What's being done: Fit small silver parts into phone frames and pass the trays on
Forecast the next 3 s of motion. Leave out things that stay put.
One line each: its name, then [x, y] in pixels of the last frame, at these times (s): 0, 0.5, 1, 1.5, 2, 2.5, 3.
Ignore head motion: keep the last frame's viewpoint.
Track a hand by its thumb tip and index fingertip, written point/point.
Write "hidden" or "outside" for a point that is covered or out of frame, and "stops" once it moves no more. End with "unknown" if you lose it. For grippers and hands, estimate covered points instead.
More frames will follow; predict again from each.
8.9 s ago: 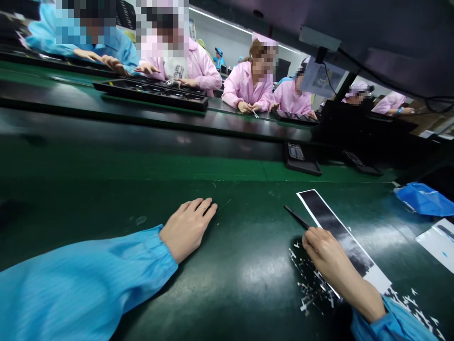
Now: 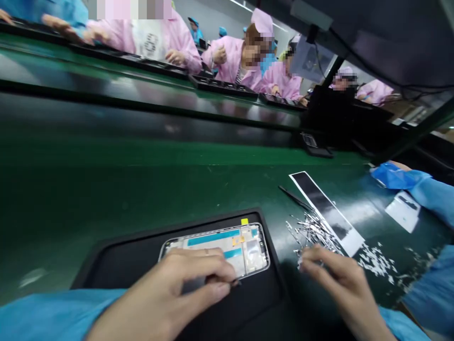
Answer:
small silver part: [236, 282] [221, 245] [235, 234] [245, 227] hidden hidden hidden
left hand: [228, 284]/[230, 287] [221, 244]/[214, 252] [231, 225]/[236, 231] [241, 225]/[239, 230] [242, 221]/[240, 232] stops
right hand: [306, 263]/[302, 272] [390, 265]/[384, 262] [287, 257]/[272, 248] [261, 250]/[247, 244] stops

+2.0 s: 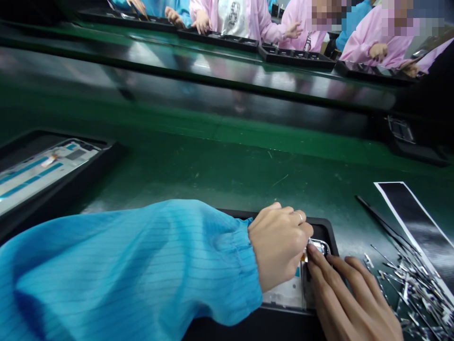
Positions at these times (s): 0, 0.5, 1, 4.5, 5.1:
left hand: [307, 236]/[301, 247] [306, 235]/[302, 245] [305, 233]/[301, 247] [302, 241]/[303, 247] [295, 241]/[302, 246]

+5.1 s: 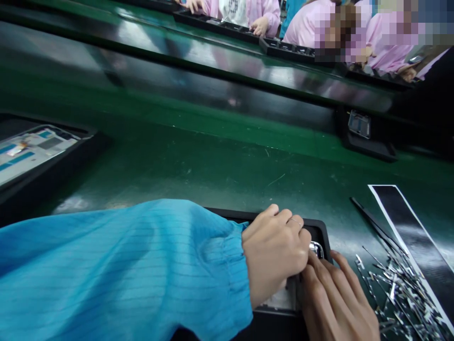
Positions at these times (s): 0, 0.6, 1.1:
left hand: [290, 243]/[296, 248] [302, 241]/[296, 247] [294, 237]/[291, 250]

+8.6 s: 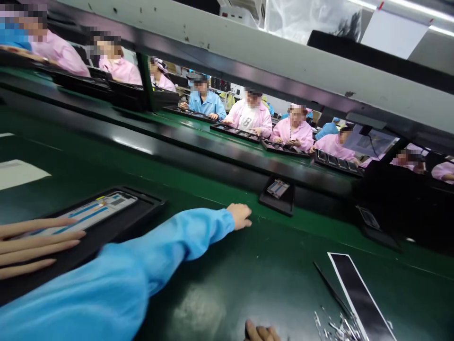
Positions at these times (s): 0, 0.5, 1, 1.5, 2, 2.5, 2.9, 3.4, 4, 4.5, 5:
black tray with phone frame: [82, 223] [82, 223] [140, 273] outside [237, 311] stops
small silver part: hidden hidden hidden hidden [335, 321] [340, 329] [333, 336] outside outside outside hidden
left hand: [249, 217]/[246, 212] [255, 189]/[250, 187] unknown

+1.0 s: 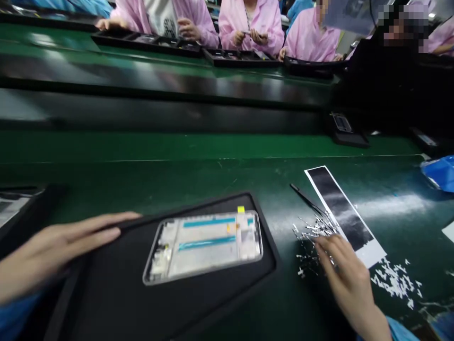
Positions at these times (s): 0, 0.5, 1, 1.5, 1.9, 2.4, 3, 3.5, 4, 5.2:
black tray with phone frame: [77, 272] [205, 283] [206, 261] stops
small silver part: hidden hidden [311, 227] [315, 232] [308, 243] [296, 263] [295, 309] [285, 339] hidden hidden
right hand: [320, 250]/[313, 244] [312, 228]/[308, 239] [323, 228]/[322, 226] [338, 227]/[337, 225] [340, 235]/[338, 232] [306, 298]/[297, 289] [304, 309]/[299, 323] [384, 291]/[377, 284] [397, 269]/[384, 250] [270, 289]/[261, 276]

